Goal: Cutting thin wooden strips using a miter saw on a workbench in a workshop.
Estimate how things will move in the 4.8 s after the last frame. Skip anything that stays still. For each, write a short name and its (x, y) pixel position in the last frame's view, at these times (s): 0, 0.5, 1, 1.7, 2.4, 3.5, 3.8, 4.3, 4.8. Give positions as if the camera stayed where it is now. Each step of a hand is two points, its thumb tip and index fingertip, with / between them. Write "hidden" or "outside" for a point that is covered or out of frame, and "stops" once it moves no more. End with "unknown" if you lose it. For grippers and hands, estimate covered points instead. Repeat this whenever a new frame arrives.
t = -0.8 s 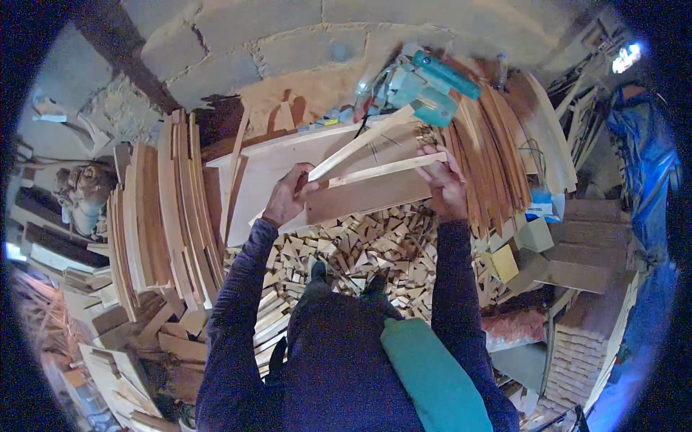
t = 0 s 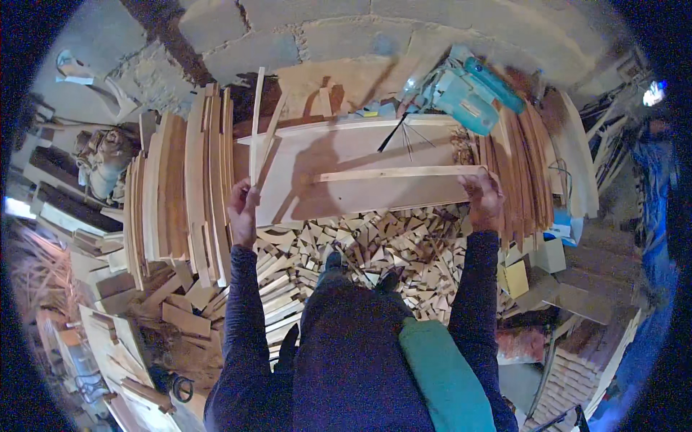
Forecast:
thin pale wooden strip: (256, 127) (350, 150) (421, 176) (421, 178) (405, 186) (348, 142) (348, 140) (347, 135) (346, 132)
thin pale wooden strip: (402, 172) (416, 173) (397, 180) (395, 181) (388, 187) (341, 144) (342, 141) (342, 137) (341, 134)
left hand: (256, 189)/(255, 182) (303, 192)/(303, 182) (358, 183)/(367, 172) (366, 189)/(368, 179) (372, 195)/(374, 183) (320, 154)/(323, 141) (320, 147)/(320, 139) (314, 144)/(315, 136) (311, 145)/(314, 134)
right hand: (482, 172)/(480, 171) (482, 173)/(480, 169) (481, 183)/(478, 171) (472, 178)/(476, 175) (473, 188)/(473, 186) (403, 141)/(401, 143) (406, 138)/(401, 141) (397, 138)/(396, 139) (401, 130)/(393, 134)

